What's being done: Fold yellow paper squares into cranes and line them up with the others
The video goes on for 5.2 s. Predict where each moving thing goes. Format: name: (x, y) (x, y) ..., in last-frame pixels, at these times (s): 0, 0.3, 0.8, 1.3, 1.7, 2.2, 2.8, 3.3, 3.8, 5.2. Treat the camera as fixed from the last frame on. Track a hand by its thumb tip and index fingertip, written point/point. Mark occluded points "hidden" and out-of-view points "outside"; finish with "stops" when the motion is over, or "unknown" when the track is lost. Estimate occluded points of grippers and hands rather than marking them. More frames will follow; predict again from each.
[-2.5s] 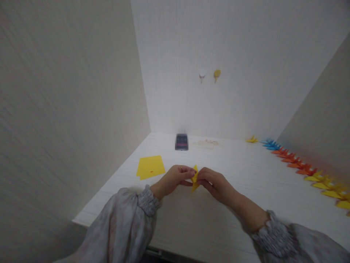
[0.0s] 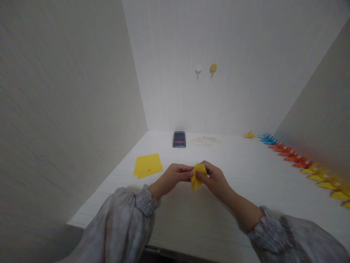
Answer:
left hand: (195, 173)/(200, 170) (194, 171)/(200, 172) (195, 174)/(198, 171) (194, 170)/(197, 172) (195, 172)/(198, 173) (194, 173)/(197, 173) (194, 175)/(196, 174) (194, 175)/(195, 175) stops

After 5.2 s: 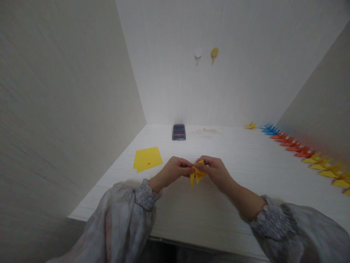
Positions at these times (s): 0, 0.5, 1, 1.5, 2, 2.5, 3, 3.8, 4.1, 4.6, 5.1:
partly folded yellow paper crane: (197, 172) (197, 170) (191, 160) (189, 159) (187, 159) (186, 158) (186, 155) (188, 158) (187, 159) stops
left hand: (196, 171)/(198, 170) (196, 178)/(200, 171) (190, 159)/(189, 159) (190, 160)/(185, 159) (190, 157)/(188, 156) (187, 152)/(187, 159) (188, 151)/(190, 158) (188, 152)/(189, 158) (186, 153)/(187, 158) (185, 152)/(185, 159) (183, 152)/(184, 159)
right hand: (196, 164)/(195, 167) (197, 162)/(196, 167) (196, 159)/(198, 156) (194, 161)/(192, 160) (193, 162)/(189, 159) (193, 162)/(189, 159) (191, 164)/(185, 157) (192, 158)/(187, 165) (189, 160)/(185, 168) (187, 163)/(183, 172) (183, 169)/(185, 176)

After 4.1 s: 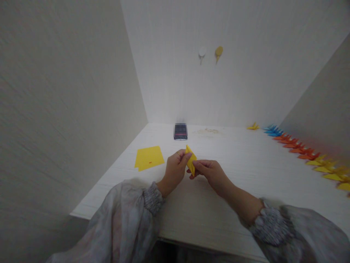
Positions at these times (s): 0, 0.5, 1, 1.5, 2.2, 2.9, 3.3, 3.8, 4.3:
partly folded yellow paper crane: (191, 160) (190, 159) (189, 158) (188, 159) (189, 162) (195, 176) stops
left hand: (191, 154)/(191, 159) (189, 153)/(189, 160) (187, 153)/(188, 160) (187, 151)/(188, 157) (194, 156)/(192, 159) (203, 172)/(201, 173) (203, 174)/(201, 174) (203, 177)/(201, 177) (205, 177)/(200, 178)
right hand: (193, 161)/(189, 169) (191, 164)/(187, 173) (187, 170)/(189, 177) (189, 171)/(190, 177) (193, 177)/(197, 182) (198, 163)/(196, 167) (199, 162)/(198, 167) (206, 154)/(205, 158) (199, 161)/(203, 169)

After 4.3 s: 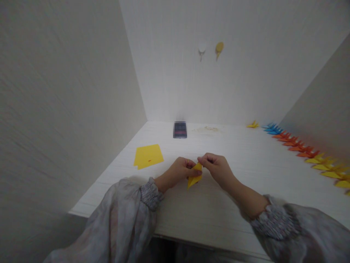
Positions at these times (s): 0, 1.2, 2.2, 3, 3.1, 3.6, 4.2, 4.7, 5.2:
partly folded yellow paper crane: (195, 175) (194, 174) (196, 160) (197, 158) (196, 159) (196, 160) (196, 159) (197, 160) (196, 164)
left hand: (204, 174)/(199, 174) (202, 170)/(199, 173) (199, 163)/(195, 158) (197, 161)/(194, 157) (197, 161)/(192, 155) (197, 161)/(187, 152) (200, 165)/(189, 151) (197, 157)/(188, 150) (200, 160)/(189, 151)
right hand: (199, 158)/(202, 166) (196, 161)/(199, 166) (198, 159)/(198, 159) (200, 160)/(200, 159) (199, 160)/(203, 156) (196, 161)/(199, 162) (198, 159)/(198, 162) (198, 158)/(199, 162) (197, 160)/(198, 166)

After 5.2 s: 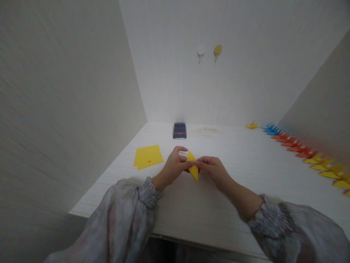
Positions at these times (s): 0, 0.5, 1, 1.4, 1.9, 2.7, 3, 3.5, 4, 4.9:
partly folded yellow paper crane: (193, 165) (193, 162) (195, 160) (192, 163) (192, 160) (193, 159) (194, 161) (193, 171) stops
left hand: (196, 161)/(187, 152) (193, 160)/(188, 156) (194, 155)/(192, 159) (196, 162)/(188, 155) (192, 157)/(193, 161) (194, 161)/(190, 159) (193, 160)/(189, 159) (189, 170)/(191, 170) (189, 178)/(194, 179) (189, 175)/(192, 177)
right hand: (194, 162)/(195, 167) (198, 162)/(194, 156) (197, 158)/(197, 159) (195, 159)/(198, 155) (195, 160)/(198, 153) (197, 160)/(197, 154) (196, 161)/(197, 155) (196, 170)/(193, 170) (195, 178)/(194, 178) (195, 175)/(193, 178)

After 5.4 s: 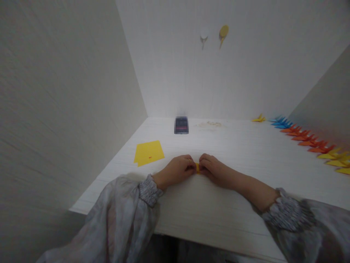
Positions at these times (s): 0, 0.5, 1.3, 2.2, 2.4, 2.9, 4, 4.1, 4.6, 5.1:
partly folded yellow paper crane: (197, 168) (198, 168) (197, 168) (197, 167) (196, 168) (196, 166) (198, 167) (199, 167) (199, 164) (200, 160)
left hand: (196, 171)/(198, 172) (194, 169)/(197, 171) (193, 168)/(194, 171) (192, 168)/(193, 166) (193, 169)/(192, 164) (196, 169)/(193, 163) (192, 170)/(195, 164) (192, 170)/(195, 163) (190, 163)/(197, 166) (196, 169)/(200, 170)
right hand: (201, 169)/(200, 172) (201, 169)/(201, 171) (201, 166)/(201, 168) (201, 166)/(202, 166) (203, 166)/(202, 165) (196, 165)/(202, 166) (208, 170)/(205, 167) (209, 170)/(205, 167) (207, 169)/(202, 166) (199, 170)/(195, 172)

